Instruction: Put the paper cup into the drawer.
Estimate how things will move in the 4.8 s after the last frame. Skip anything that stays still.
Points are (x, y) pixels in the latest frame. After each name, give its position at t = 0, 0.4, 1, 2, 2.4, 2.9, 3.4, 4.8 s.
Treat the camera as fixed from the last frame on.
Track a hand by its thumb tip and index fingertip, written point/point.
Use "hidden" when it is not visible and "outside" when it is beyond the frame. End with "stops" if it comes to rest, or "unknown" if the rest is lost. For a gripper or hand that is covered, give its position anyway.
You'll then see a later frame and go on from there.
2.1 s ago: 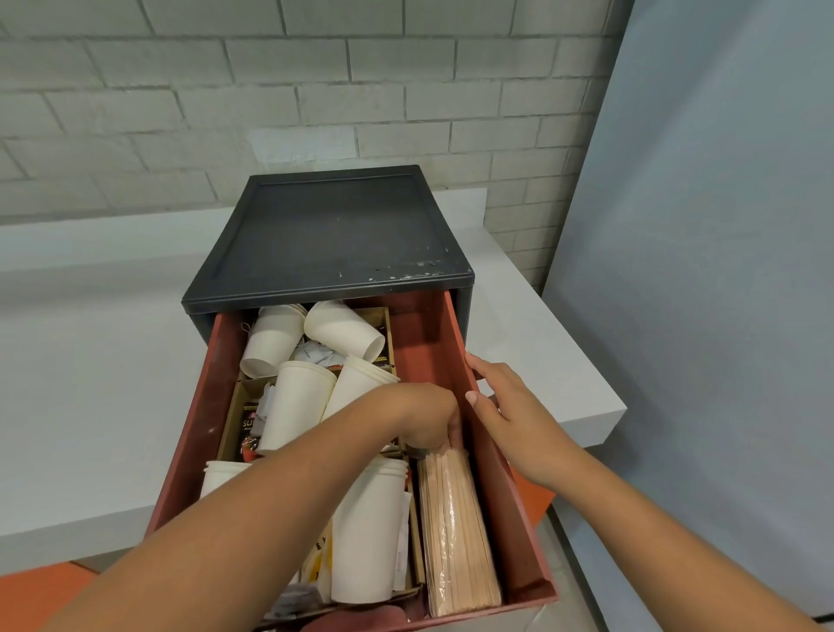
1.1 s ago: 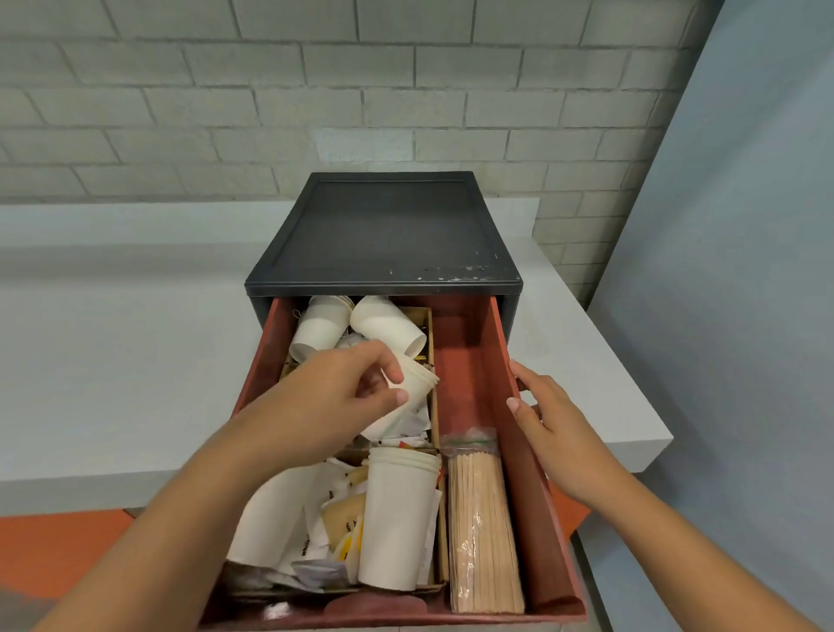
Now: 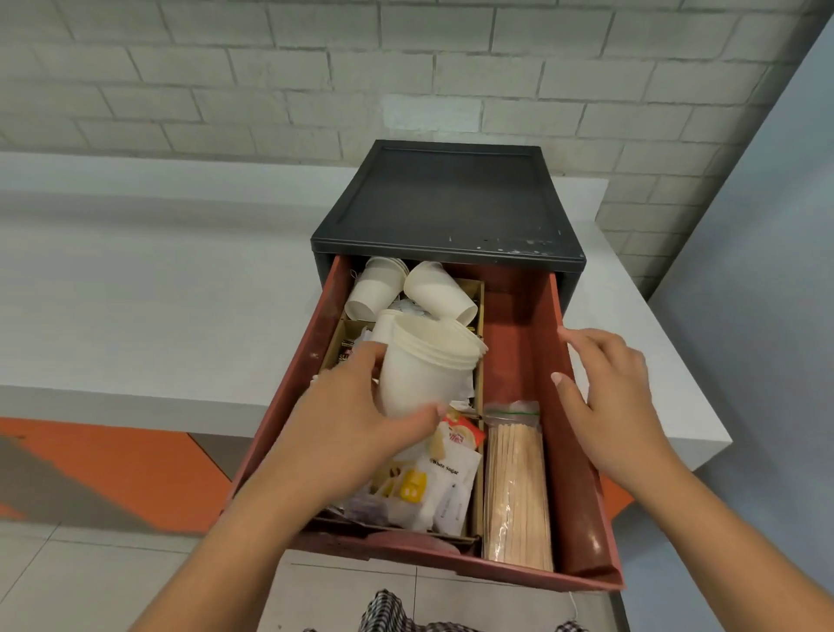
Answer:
short stack of white paper cups: (425, 375) (281, 308) (276, 316) (419, 278) (506, 302) (523, 321) (518, 339) (512, 290)
short stack of white paper cups: (322, 435) (322, 435) (309, 420) (407, 317) (503, 334) (523, 344) (518, 361) (511, 303)
left hand: (448, 412)/(413, 364) (295, 311)/(272, 291) (278, 320)/(274, 298) (440, 329)/(401, 278) (524, 337)/(497, 294) (517, 350)/(506, 298) (524, 397)/(523, 355) (529, 337)/(505, 282)
right hand: (560, 370)/(557, 328) (350, 451)/(356, 433) (292, 420)/(325, 403) (428, 322)/(446, 249) (525, 328)/(529, 299) (534, 350)/(562, 317) (528, 376)/(554, 326) (544, 382)/(559, 318)

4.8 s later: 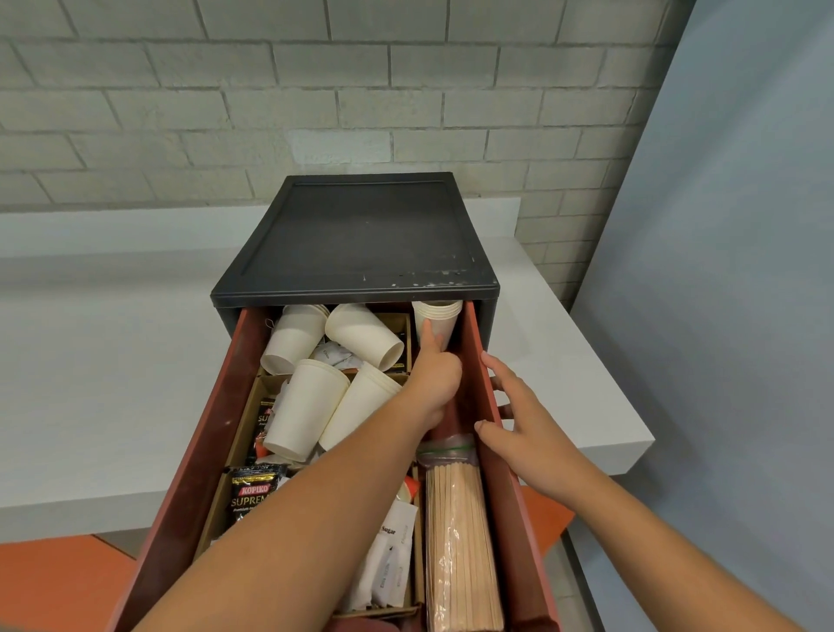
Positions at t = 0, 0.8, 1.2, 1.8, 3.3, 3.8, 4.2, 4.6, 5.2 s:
short stack of white paper cups: (360, 404) (360, 404) (360, 404) (377, 394) (179, 334) (289, 348) (338, 346) (422, 358) (439, 371)
short stack of white paper cups: (306, 408) (306, 408) (306, 408) (306, 408) (317, 394) (320, 256) (345, 307) (421, 331) (438, 353)
left hand: (456, 369)/(428, 314) (449, 352)/(456, 319) (368, 420)/(330, 396) (401, 410)/(340, 377) (204, 324)/(195, 307) (318, 377)/(303, 314) (359, 344)/(345, 296) (441, 366)/(415, 332) (441, 386)/(416, 359)
right hand: (472, 418)/(479, 349) (471, 416)/(476, 348) (464, 417)/(473, 349) (470, 415)/(479, 351) (301, 411)/(328, 384) (295, 298)/(332, 245) (375, 380)/(416, 299) (455, 420)/(472, 349) (449, 432)/(462, 358)

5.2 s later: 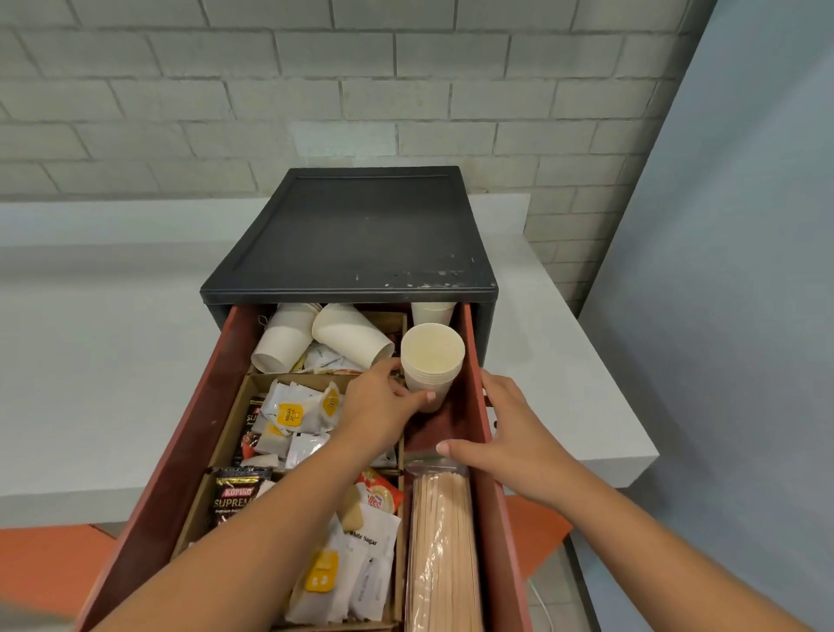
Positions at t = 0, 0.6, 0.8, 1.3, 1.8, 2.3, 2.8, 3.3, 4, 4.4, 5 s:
short stack of white paper cups: (431, 375) (434, 355) (435, 349) (436, 347) (421, 343) stops
short stack of white paper cups: (431, 357) (434, 340) (435, 334) stops
short stack of white paper cups: (285, 337) (285, 337) (285, 337) (285, 337) (293, 326) (303, 321) (284, 344) (247, 338) (196, 303) (265, 290) (364, 338)
short stack of white paper cups: (352, 335) (352, 335) (352, 335) (352, 335) (352, 335) (352, 335) (352, 335) (342, 346) (333, 351) (293, 379) (358, 381)
left hand: (433, 391)/(409, 362) (440, 368)/(429, 353) (441, 361)/(432, 347) (447, 369)/(431, 356) (299, 341)/(282, 315) (303, 347)/(281, 309) (293, 366)/(271, 334) (245, 361)/(247, 302) (226, 324)/(205, 280) (287, 333)/(266, 260) (387, 381)/(371, 315)
right hand: (435, 442)/(454, 363) (438, 439)/(456, 365) (438, 438)/(455, 365) (439, 438)/(456, 367) (434, 432)/(450, 366) (441, 432)/(447, 382) (452, 426)/(475, 367) (362, 366)/(353, 326) (340, 391)/(345, 323) (299, 412)/(310, 342) (398, 399)/(427, 335)

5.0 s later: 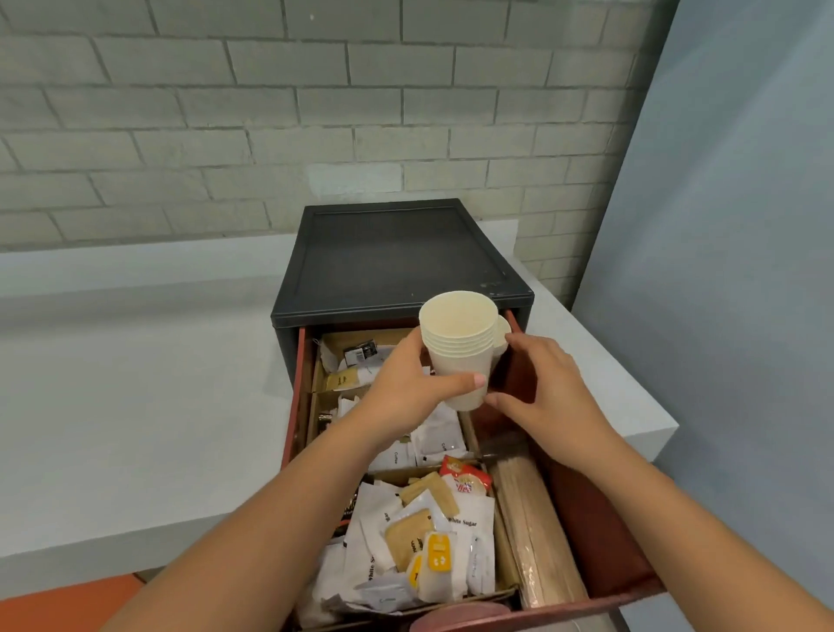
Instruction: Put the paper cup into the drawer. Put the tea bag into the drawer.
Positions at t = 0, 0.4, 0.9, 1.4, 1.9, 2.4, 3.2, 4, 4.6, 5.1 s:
short stack of white paper cups: (460, 336) (499, 370) (498, 385) (502, 383) (502, 385) (500, 371) stops
short stack of white paper cups: (464, 371) (495, 398) (495, 407) (500, 405) (501, 408) (497, 400) stops
left hand: (483, 371)/(452, 319) (511, 410)/(483, 362) (502, 423)/(467, 379) (507, 423)/(469, 382) (503, 420)/(468, 382) (439, 387)/(437, 364) (305, 367)/(327, 340) (304, 367)/(330, 344) (306, 366)/(330, 344) (311, 367)/(295, 320)
right hand: (484, 390)/(499, 333) (537, 404)/(532, 360) (538, 407)/(533, 363) (540, 411)/(532, 364) (539, 418)/(533, 363) (538, 420)/(532, 365) (390, 376)/(398, 352) (394, 336)/(414, 338) (381, 343)/(408, 348) (355, 342)/(372, 351)

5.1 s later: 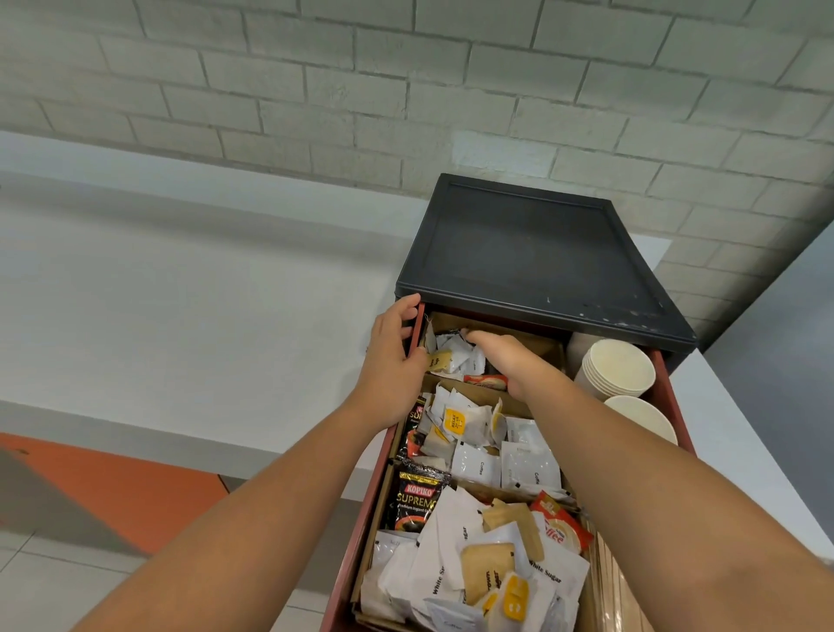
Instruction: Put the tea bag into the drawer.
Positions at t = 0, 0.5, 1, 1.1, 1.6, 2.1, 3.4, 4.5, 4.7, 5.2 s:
handful of tea bags and sachets: (459, 357) (450, 357) (447, 352) (449, 353) (452, 352) (464, 387) (464, 439) (464, 439) hidden hidden
few black, orange and brown sachets: hidden hidden hidden hidden hidden hidden (449, 365) (451, 392) (454, 433) (455, 441)
right hand: (465, 330)/(476, 344) (426, 332)/(445, 325) (442, 332)/(445, 333) (445, 336)/(447, 333) (445, 348)/(448, 340) (462, 400)/(462, 397) (428, 354)/(451, 365) (441, 411)/(445, 397) (462, 456)/(444, 418) (521, 413)/(514, 424)

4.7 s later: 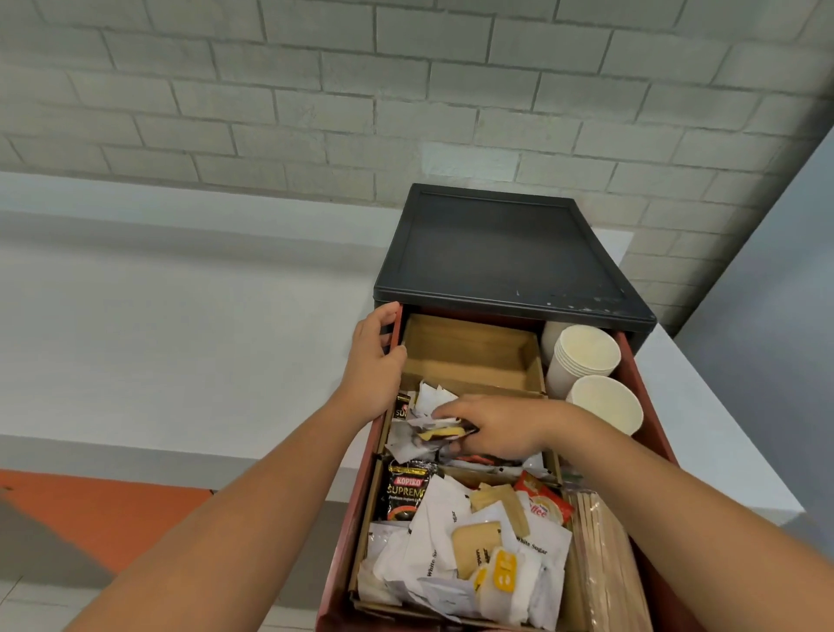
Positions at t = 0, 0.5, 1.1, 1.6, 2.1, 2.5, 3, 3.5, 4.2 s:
few black, orange and brown sachets: (440, 426) (442, 434) (442, 434) (442, 434) (441, 433) (424, 439) (421, 444) (418, 446) (463, 512)
pile of white sachets and tea bags: (456, 446) (456, 446) (453, 432) (454, 431) (450, 432) (440, 432) (437, 432) (435, 434) (450, 467)
right hand: (447, 444)/(429, 412) (501, 400)/(495, 413) (486, 410)/(495, 398) (477, 405)/(482, 410) (449, 396)/(455, 412) (407, 402)/(435, 402) (402, 414)/(424, 403) (395, 420)/(412, 406) (436, 458)/(422, 418)

